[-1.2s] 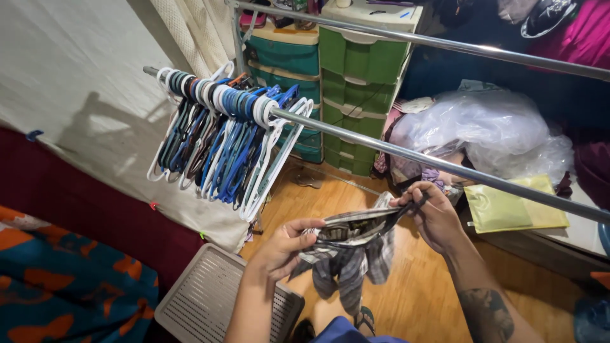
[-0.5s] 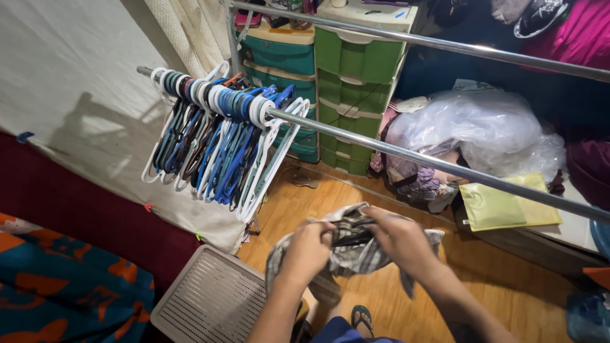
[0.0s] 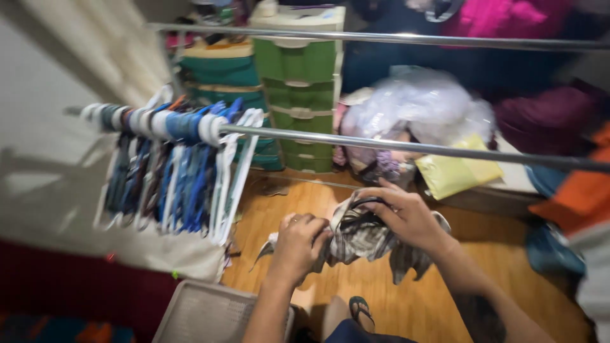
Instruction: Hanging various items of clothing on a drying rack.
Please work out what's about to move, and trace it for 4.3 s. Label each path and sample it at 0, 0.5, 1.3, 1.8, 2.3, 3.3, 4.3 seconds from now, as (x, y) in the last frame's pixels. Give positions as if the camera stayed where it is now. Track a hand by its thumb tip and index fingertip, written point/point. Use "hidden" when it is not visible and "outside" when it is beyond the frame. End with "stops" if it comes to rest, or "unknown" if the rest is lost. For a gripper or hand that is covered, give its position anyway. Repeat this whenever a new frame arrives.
brown and white plaid shirt: (360, 242) (445, 252) outside outside outside outside hidden
black clothes hanger: (360, 212) (455, 205) outside outside outside hidden hidden
left hand: (331, 234)/(328, 223) (410, 216)/(408, 207) outside outside (555, 197)/(552, 177) outside outside
right hand: (374, 206)/(366, 193) (555, 266)/(559, 253) outside outside outside outside outside

